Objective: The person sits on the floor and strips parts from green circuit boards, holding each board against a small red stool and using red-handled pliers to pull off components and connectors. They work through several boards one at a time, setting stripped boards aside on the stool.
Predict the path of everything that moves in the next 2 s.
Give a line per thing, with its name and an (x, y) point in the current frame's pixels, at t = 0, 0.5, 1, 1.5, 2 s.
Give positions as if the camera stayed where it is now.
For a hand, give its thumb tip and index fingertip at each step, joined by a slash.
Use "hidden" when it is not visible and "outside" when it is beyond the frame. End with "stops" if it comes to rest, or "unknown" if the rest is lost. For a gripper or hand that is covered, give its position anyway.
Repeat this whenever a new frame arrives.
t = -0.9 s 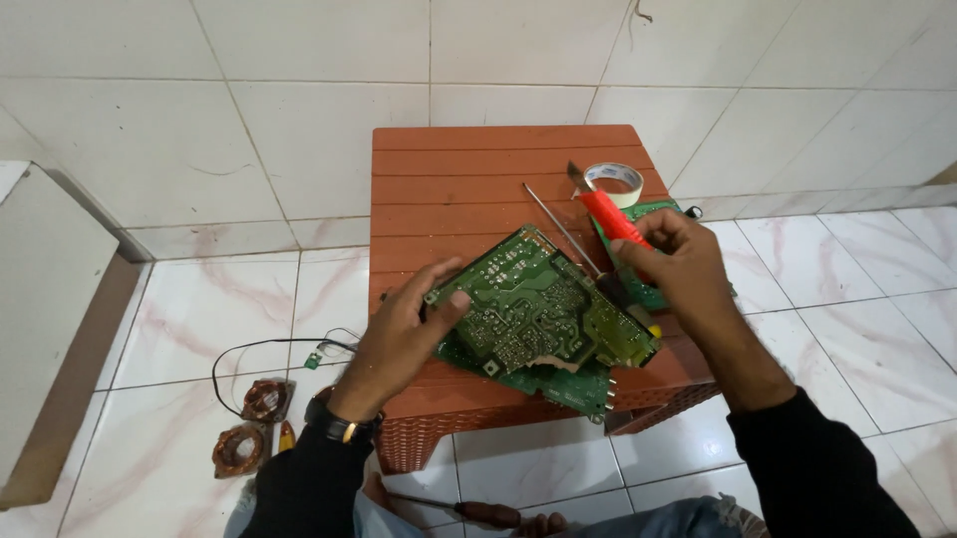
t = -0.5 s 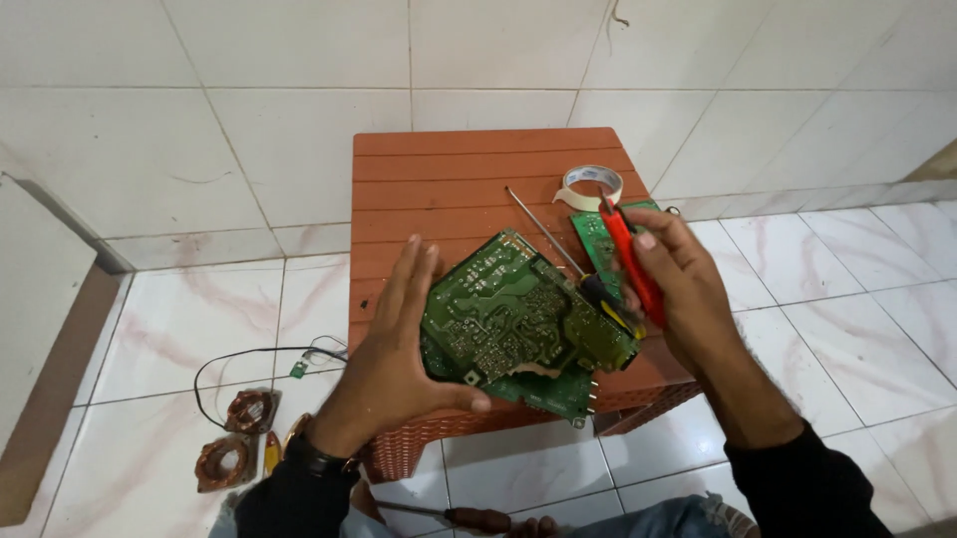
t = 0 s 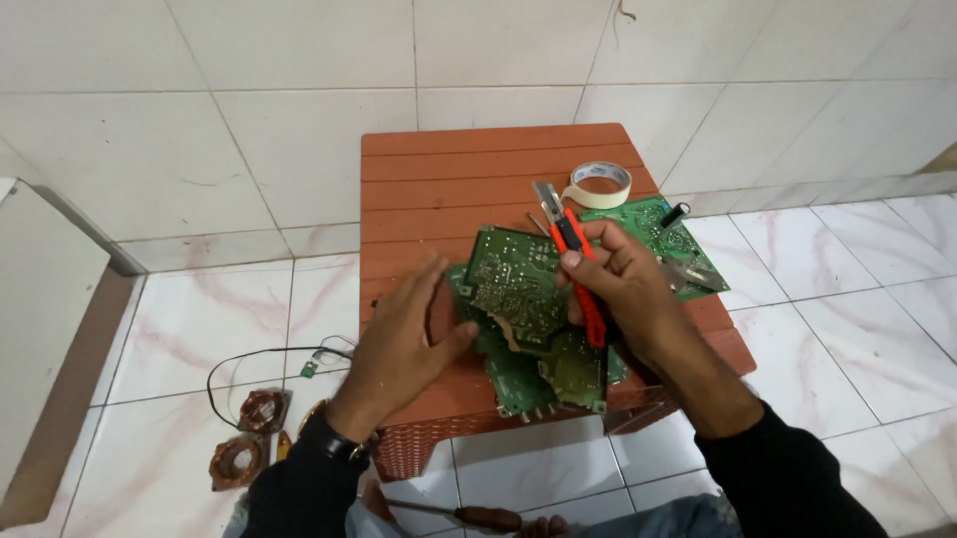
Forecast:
red utility knife: (574, 260) (581, 257) (542, 262) (578, 278) (573, 281)
right hand: (569, 256)/(566, 240) (574, 229)/(558, 218) (519, 258)/(558, 272) (516, 261)/(554, 265) (524, 257)/(549, 271)

